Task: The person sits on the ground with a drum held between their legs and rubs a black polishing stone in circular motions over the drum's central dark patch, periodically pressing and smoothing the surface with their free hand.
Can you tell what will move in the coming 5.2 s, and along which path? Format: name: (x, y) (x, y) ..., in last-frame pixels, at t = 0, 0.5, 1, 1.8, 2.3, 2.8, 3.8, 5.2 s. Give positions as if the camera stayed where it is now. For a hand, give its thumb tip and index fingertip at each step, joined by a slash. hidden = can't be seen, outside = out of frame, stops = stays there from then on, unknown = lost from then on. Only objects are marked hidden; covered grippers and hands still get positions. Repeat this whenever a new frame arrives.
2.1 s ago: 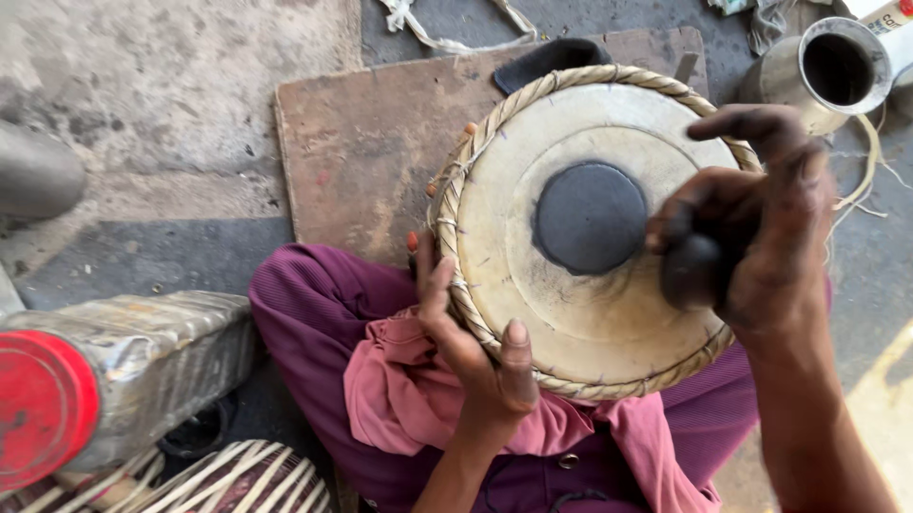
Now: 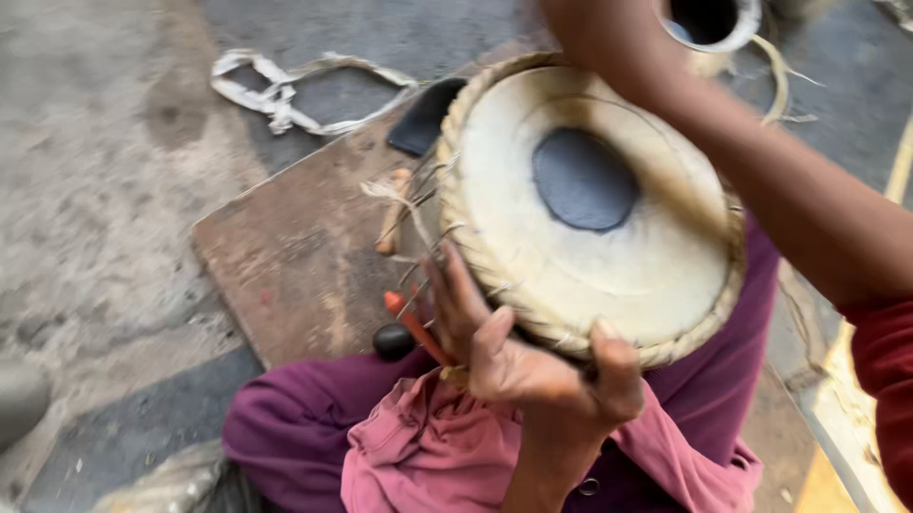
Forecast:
tabla drum with dark central patch: (588, 214) (559, 192) (583, 186) (569, 208) (558, 210) (512, 265) (501, 256) (453, 239)
black polishing stone: hidden (546, 179) hidden hidden outside hidden hidden hidden
left hand: (599, 300)/(510, 287) (603, 304)/(520, 291) (611, 278)/(515, 246) (575, 288)/(470, 272) (544, 310)/(424, 279) (490, 376)/(429, 340) (511, 291)/(500, 283) (461, 179)/(455, 165)

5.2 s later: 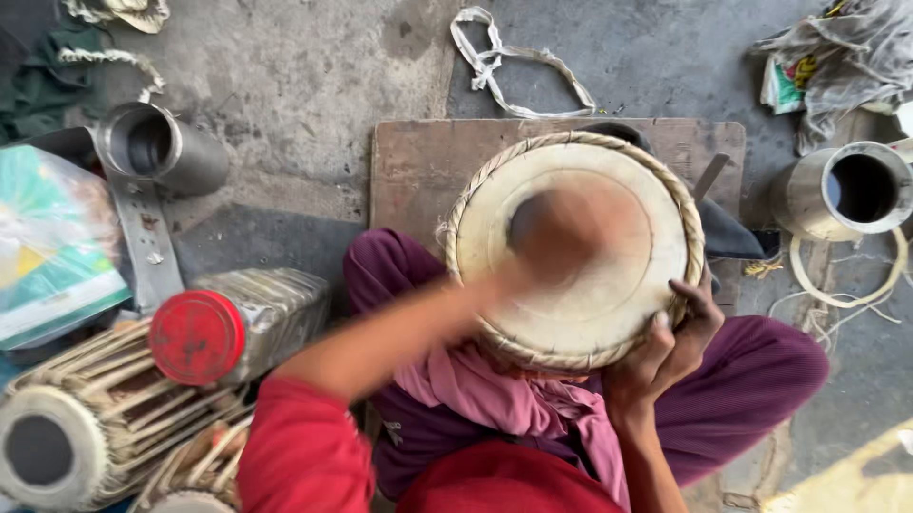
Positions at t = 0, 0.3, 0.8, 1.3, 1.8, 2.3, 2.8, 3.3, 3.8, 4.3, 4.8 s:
tabla drum with dark central patch: (573, 251) (569, 247) (561, 228) (572, 242) (560, 233) (568, 227) (584, 244) (579, 222) (576, 225) (580, 229) (577, 237)
left hand: (600, 208)/(603, 197) (599, 207)/(602, 198) (609, 201)/(608, 196) (575, 132)/(572, 132) (584, 155)/(582, 152) (614, 195)/(612, 194) (596, 105)/(593, 109) (649, 191)/(643, 195) (617, 151)/(613, 160) (569, 77)/(565, 88) (620, 164)/(612, 178)
right hand: (663, 322)/(682, 290) (663, 314)/(679, 288) (666, 289)/(683, 262) (670, 288)/(700, 264) (661, 285)/(686, 262) (674, 295)/(695, 275) (689, 303)/(711, 281) (685, 291)/(704, 266) (676, 291)/(691, 271) (664, 284)/(700, 261) (662, 318)/(688, 302)

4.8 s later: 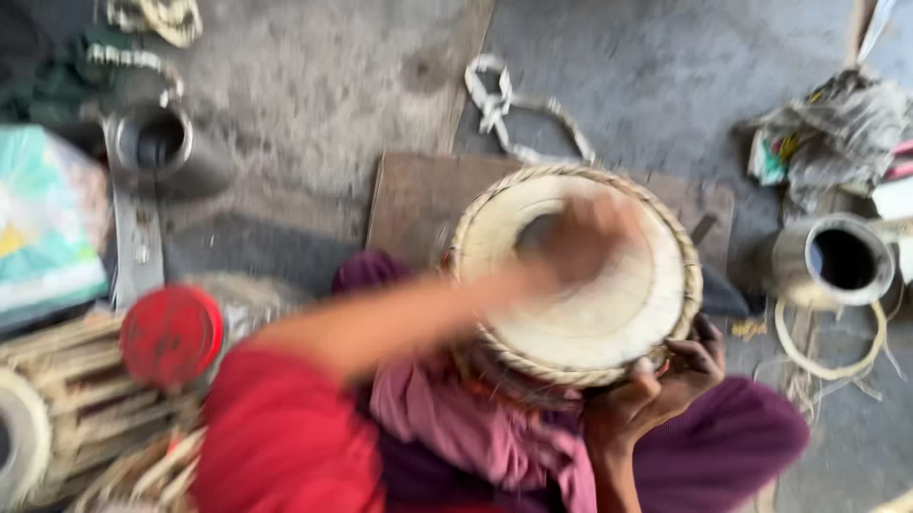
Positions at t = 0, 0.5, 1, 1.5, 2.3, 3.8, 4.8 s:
tabla drum with dark central patch: (573, 278) (591, 326) (592, 334) (605, 333) (644, 307) (682, 300) (658, 301)
black polishing stone: hidden hidden (643, 385) (669, 294) hidden (597, 306) (626, 320)
left hand: (620, 214)/(612, 226) (562, 312)/(552, 318) (510, 387)/(471, 338) (541, 393)/(541, 349) (592, 351)/(559, 290) (618, 341)/(587, 293) (614, 359)/(568, 308)
right hand: (651, 369)/(679, 357) (668, 427)/(687, 408) (664, 348)/(700, 338) (720, 247)/(696, 245) (701, 241)/(720, 246) (667, 257)/(676, 248) (757, 193)/(765, 195)

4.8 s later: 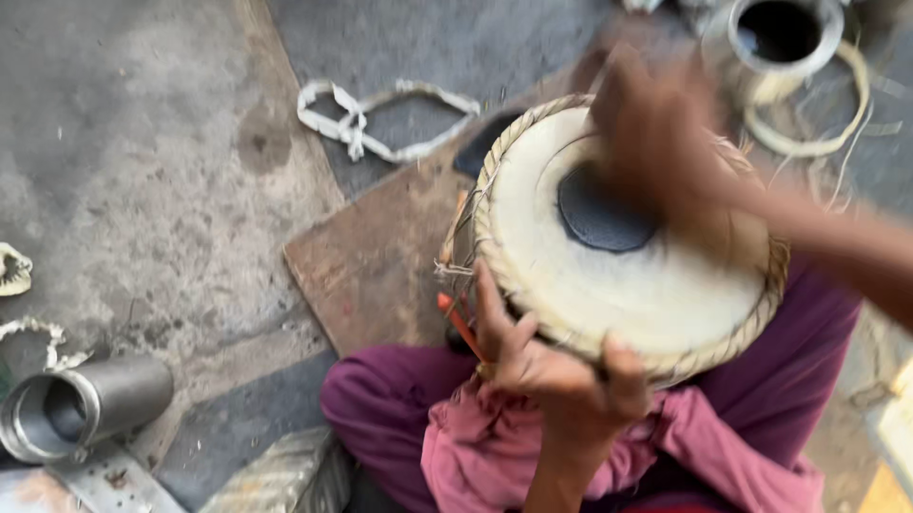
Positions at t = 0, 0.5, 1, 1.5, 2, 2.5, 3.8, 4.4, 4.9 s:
tabla drum with dark central patch: (625, 242) (638, 258) (632, 258) (623, 305) (600, 316) (592, 280) (587, 306) (576, 307) (542, 320)
black polishing stone: (611, 246) (629, 243) (625, 184) (620, 95) (551, 398) hidden hidden hidden hidden
left hand: (623, 333)/(541, 318) (636, 360)/(554, 352) (632, 329)/(562, 316) (629, 403)/(548, 394) (590, 382)/(524, 386) (519, 280)/(518, 273) unknown
right hand: (646, 32)/(655, 27) (644, 115)/(651, 109) unknown

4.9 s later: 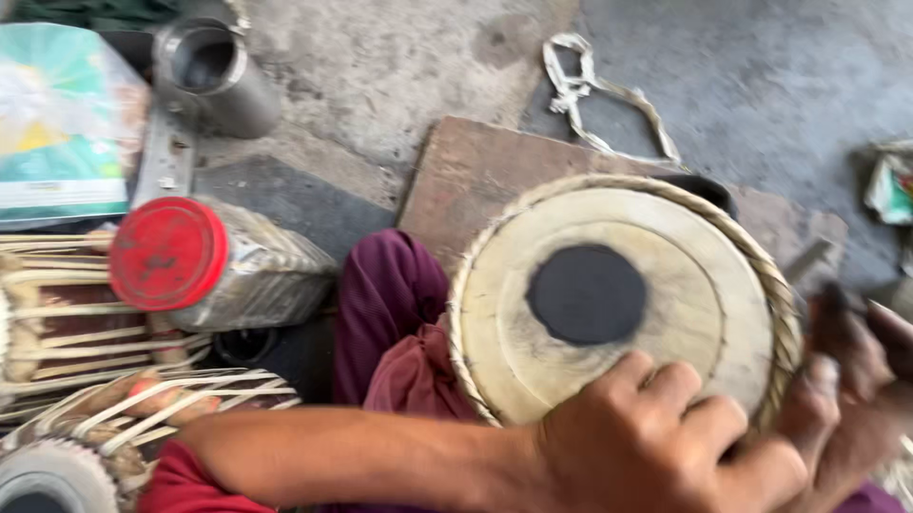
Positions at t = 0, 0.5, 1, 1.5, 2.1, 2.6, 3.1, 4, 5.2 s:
tabla drum with dark central patch: (623, 321) (613, 316) (632, 317) (646, 301) (635, 297) (634, 296) (639, 307) (660, 372) (676, 366)
left hand: (685, 321)/(699, 327) (603, 152)/(612, 151) (682, 215)/(690, 219) (751, 258)/(754, 263) (717, 245)/(716, 252) (717, 183)/(715, 191) (659, 138)/(658, 147) outside outside
right hand: (819, 339)/(838, 304) (808, 307)/(802, 265) (878, 305)/(822, 264) (907, 303)/(832, 255) (847, 284)/(818, 249) (884, 296)/(843, 251) (895, 315)/(866, 271) (904, 501)/(896, 453) outside

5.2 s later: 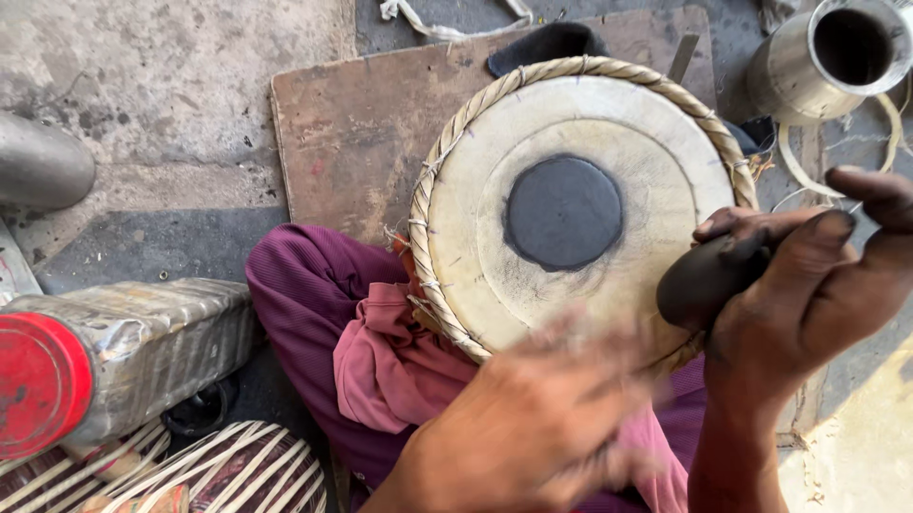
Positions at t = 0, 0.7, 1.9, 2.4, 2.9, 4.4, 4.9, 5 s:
tabla drum with dark central patch: (582, 221) (581, 224) (662, 180) (675, 149) (677, 161) (637, 157) (636, 163) (645, 152)
black polishing stone: (703, 282) (663, 222) (748, 78) (655, 196) hidden hidden hidden hidden
left hand: (645, 461)/(649, 372) (519, 322)/(416, 265) (605, 232)/(527, 143) (605, 215)/(539, 127) (617, 217)/(549, 127) (554, 199)/(484, 120) (554, 200)/(490, 121) (558, 188)/(490, 107)
right hand: (853, 218)/(842, 184) (747, 130)/(692, 99) outside (722, 27)/outside unknown

